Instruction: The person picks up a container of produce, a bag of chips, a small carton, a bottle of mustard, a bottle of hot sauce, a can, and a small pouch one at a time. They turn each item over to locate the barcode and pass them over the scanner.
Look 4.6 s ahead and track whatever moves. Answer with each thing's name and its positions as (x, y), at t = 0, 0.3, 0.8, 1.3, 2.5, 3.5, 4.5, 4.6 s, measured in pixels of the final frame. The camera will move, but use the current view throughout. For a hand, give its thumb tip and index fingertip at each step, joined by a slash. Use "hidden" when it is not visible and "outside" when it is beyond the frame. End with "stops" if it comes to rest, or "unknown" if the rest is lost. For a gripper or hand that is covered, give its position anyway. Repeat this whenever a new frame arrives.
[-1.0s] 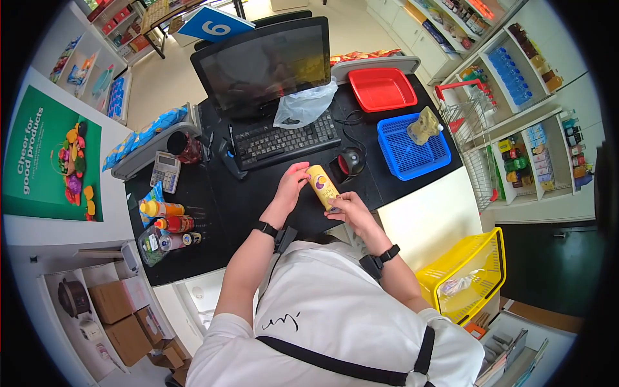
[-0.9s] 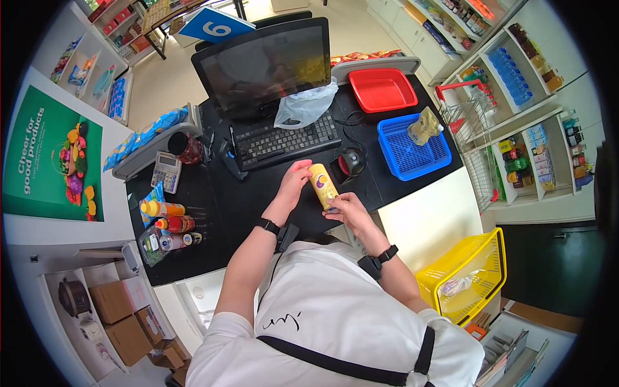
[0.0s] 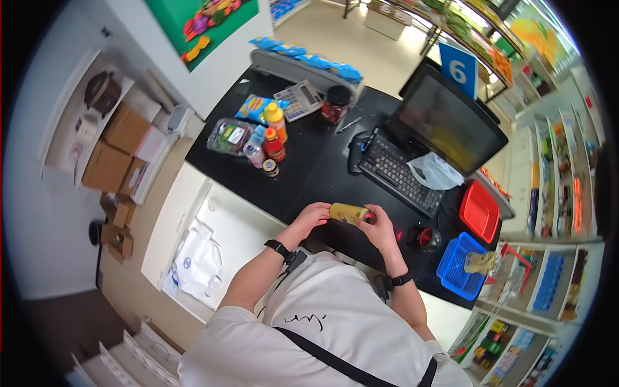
yellow drink can: (349, 214) (293, 189) (254, 173) stops
yellow Heinz spouted pouch: (480, 262) (480, 262) (480, 262) (480, 262) (480, 262) (475, 269) (427, 220) (416, 219)
left hand: (329, 212)/(332, 207) (279, 200)/(280, 190) (250, 190)/(248, 180) (258, 194)/(257, 184) (467, 258)/(469, 256) (476, 261)/(475, 261) (409, 232)/(411, 226) (399, 222)/(400, 215)
right hand: (359, 222)/(367, 208) (294, 197)/(294, 176) (249, 179)/(244, 162) (261, 185)/(256, 168) (452, 268)/(460, 266) (475, 276)/(475, 277) (436, 236)/(437, 231) (428, 236)/(429, 230)

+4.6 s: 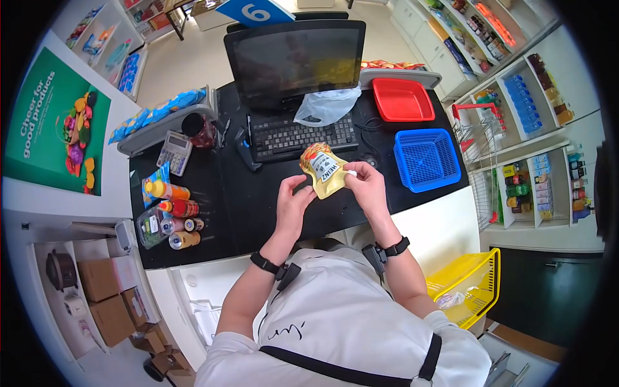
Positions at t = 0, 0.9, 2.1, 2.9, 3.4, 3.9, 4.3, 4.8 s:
yellow Heinz spouted pouch: (324, 170) (309, 180) (315, 191) (206, 226) (191, 224) (191, 222) stops
left hand: (309, 188)/(307, 180) (301, 176)/(311, 174) (306, 184)/(317, 185) (209, 229)/(214, 220) (193, 231)/(198, 223) stops
right hand: (347, 176)/(345, 169) (324, 217)/(314, 206) (335, 216)/(332, 208) (217, 221)/(206, 222) (193, 219)/(182, 220) (198, 221)/(180, 209) (201, 222)/(180, 209) (204, 227)/(183, 212)

